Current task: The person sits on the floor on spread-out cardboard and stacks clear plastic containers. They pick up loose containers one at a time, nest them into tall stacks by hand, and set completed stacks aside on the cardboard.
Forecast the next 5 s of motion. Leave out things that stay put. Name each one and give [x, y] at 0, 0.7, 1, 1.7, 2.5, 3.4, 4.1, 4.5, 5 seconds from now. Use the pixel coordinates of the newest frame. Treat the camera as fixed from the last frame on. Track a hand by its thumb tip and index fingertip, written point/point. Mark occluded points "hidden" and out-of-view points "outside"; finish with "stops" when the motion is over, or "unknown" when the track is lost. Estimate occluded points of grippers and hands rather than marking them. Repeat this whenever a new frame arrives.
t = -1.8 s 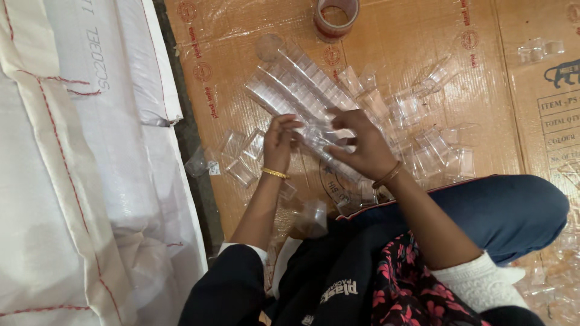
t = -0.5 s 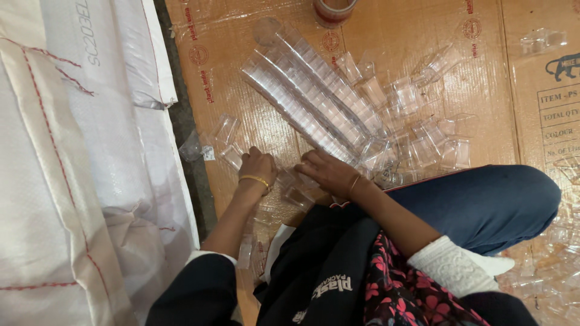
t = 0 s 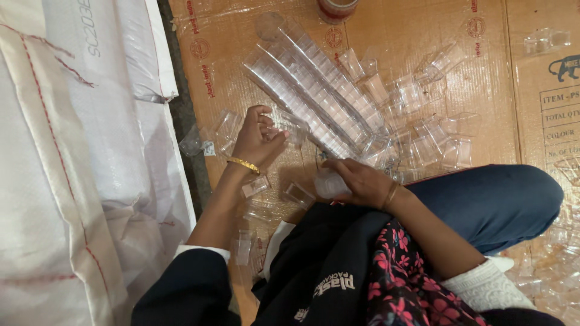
stack of clear plastic containers: [331, 184] [329, 178] [344, 131] [383, 138] [330, 167] [341, 148] [306, 193] [310, 195] [356, 157]
left hand: [285, 133]/[269, 115] [289, 148]/[284, 118] [311, 160]/[316, 116] [298, 200]/[307, 186] [304, 135]/[311, 152] [297, 112]/[303, 133] [318, 159]/[329, 169] [319, 178]/[320, 184] [310, 140]/[315, 149]
right hand: [334, 198]/[327, 161] [329, 188]/[327, 154] [345, 155]/[387, 87] [357, 165]/[367, 131] [328, 185]/[330, 143] [326, 165]/[337, 123] [328, 218]/[328, 169] [316, 228]/[315, 185] [341, 178]/[344, 148]

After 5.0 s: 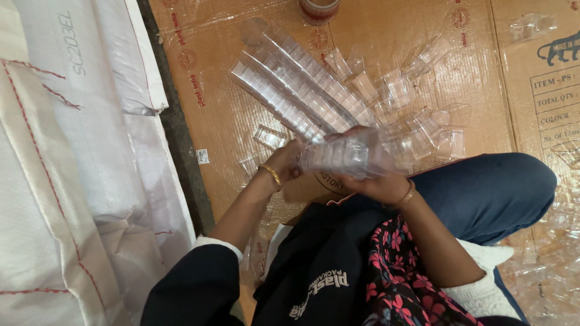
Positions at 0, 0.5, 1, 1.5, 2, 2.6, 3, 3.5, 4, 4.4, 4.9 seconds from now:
stack of clear plastic containers: [349, 156] [357, 140] [343, 146] [355, 157] [351, 156] [353, 169] [341, 199] [375, 171] [381, 170] [393, 169] [387, 177]
left hand: [304, 141]/[310, 150] [265, 145]/[272, 128] [300, 164]/[304, 133] [269, 172]/[249, 146] [283, 176]/[295, 126] [271, 141]/[268, 135] [285, 147]/[286, 169] [246, 271]/[230, 223] [256, 246]/[237, 214] [282, 152]/[277, 152] [309, 156]/[316, 166]
right hand: [335, 178]/[336, 148] [327, 162]/[357, 114] [315, 176]/[331, 122] [319, 163]/[327, 123] [318, 177]/[319, 136] [312, 183]/[308, 144] [316, 190]/[309, 148] [330, 175]/[341, 142] [334, 175]/[347, 141] [339, 179]/[356, 138] [340, 201]/[350, 140]

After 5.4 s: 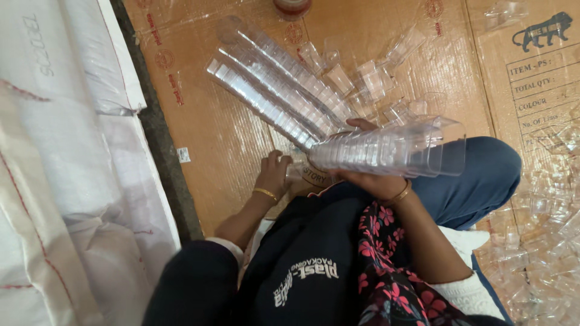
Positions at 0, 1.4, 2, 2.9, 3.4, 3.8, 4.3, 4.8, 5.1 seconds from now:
stack of clear plastic containers: [385, 152] [244, 123] [239, 118] stops
stack of clear plastic containers: hidden hidden hidden [353, 135] [331, 137] [342, 139] [337, 128] [326, 133] [315, 135]
left hand: [292, 184]/[291, 160] [193, 98]/[201, 97] [307, 165]/[318, 155] [356, 144]/[354, 111] [348, 122]/[337, 112] [363, 125]/[358, 112] [361, 111]/[356, 91] [347, 107]/[344, 89] [335, 95]/[335, 89]
right hand: [334, 174]/[343, 132] [283, 164]/[273, 145] [365, 145]/[359, 133] [387, 127]/[382, 118] [391, 115]/[406, 116] [406, 107]/[410, 101] [380, 97]/[384, 99] [370, 84]/[362, 74] [350, 85]/[347, 74]

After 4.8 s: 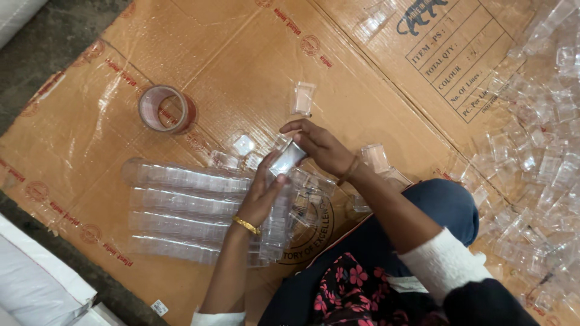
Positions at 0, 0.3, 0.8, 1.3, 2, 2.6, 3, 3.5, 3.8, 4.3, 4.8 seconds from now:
stack of clear plastic containers: [279, 208] [268, 218] [230, 206] [224, 201] [266, 141] [350, 134] [385, 137] [388, 137] [398, 133] [395, 132] [387, 130]
clear plastic container: [224, 161] [224, 161] [224, 161] [224, 161] [224, 161] [224, 161] [232, 155] [250, 131] hidden hidden hidden
clear plastic container: [244, 145] [244, 145] [244, 145] [254, 138] hidden hidden hidden hidden hidden hidden hidden
left hand: [283, 178]/[274, 153] [265, 180]/[266, 159] [195, 177]/[227, 163] [172, 172]/[194, 148] [213, 109]/[213, 76] [316, 149]/[301, 92] [230, 149]/[232, 132] [249, 147]/[239, 122] [272, 155]/[268, 144] [266, 147]/[268, 141] [273, 167]/[270, 148]
right hand: [292, 146]/[280, 141] [276, 152]/[268, 142] [254, 142]/[265, 124] [261, 148]/[259, 133] [309, 197]/[306, 144] [340, 175]/[349, 133] [364, 168]/[379, 139] [360, 174]/[374, 142] [365, 166]/[382, 135] [362, 164]/[383, 133] [355, 166]/[374, 134]

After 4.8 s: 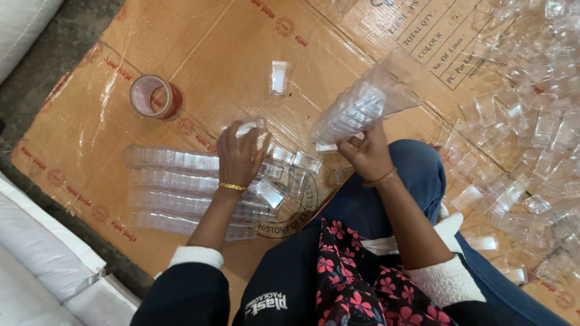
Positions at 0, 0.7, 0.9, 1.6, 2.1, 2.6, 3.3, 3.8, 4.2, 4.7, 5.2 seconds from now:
stack of clear plastic containers: [364, 101] [360, 97] [310, 98] [200, 141] [209, 142] [195, 139] stops
stack of clear plastic containers: hidden hidden hidden hidden hidden hidden [281, 181] [283, 170] [290, 168] [298, 178] [291, 175]
clear plastic container: [359, 129] [359, 129] [359, 129] [359, 129] [359, 129] [359, 129] [359, 129] [359, 129] [364, 122] [307, 141] hidden
left hand: [262, 148]/[256, 130] [246, 132]/[241, 107] [213, 120]/[203, 85] [174, 122]/[173, 113] [181, 132]/[175, 119] [277, 201]/[282, 177] [279, 170]/[270, 150] [284, 156]/[270, 134] [281, 148]/[280, 141] [307, 150]/[298, 135] [286, 142]/[285, 135]
right hand: [339, 141]/[355, 109] [336, 138]/[352, 109] [335, 131]/[335, 96] [241, 144]/[223, 127] [300, 164]/[287, 148] [304, 160]/[284, 133] [295, 148]/[287, 144] [298, 139]/[293, 130] [357, 144]/[372, 113] [333, 136]/[313, 121] [353, 142]/[349, 125]

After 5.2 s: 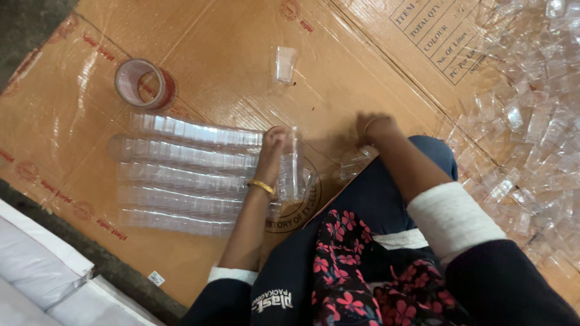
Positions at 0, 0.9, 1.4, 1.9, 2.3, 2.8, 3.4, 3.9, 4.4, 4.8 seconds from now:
stack of clear plastic containers: [288, 168] [263, 140] [283, 156] [267, 164] [276, 174] [258, 163] [229, 111] [295, 99] [357, 114] [356, 137]
clear plastic container: [285, 65] [285, 65] [285, 65] [282, 92] hidden hidden hidden hidden hidden hidden
clear plastic container: hidden hidden [352, 170] [352, 170] [352, 170] [338, 159] [301, 156] hidden hidden hidden
left hand: [285, 133]/[282, 126] [228, 120]/[221, 111] [266, 120]/[280, 102] [247, 129]/[273, 125] [264, 141]/[278, 117] [237, 132]/[254, 110] [199, 95]/[196, 78] [305, 110]/[282, 66] [309, 187]/[308, 158] [317, 182]/[287, 143]
right hand: [350, 134]/[346, 117] [297, 136]/[297, 130] [310, 92]/[298, 92] [293, 89]/[291, 80] [314, 113]/[306, 110] [334, 162]/[336, 156] [320, 173]/[307, 137] [313, 163]/[309, 122] [334, 152]/[338, 134] [335, 180]/[326, 158]

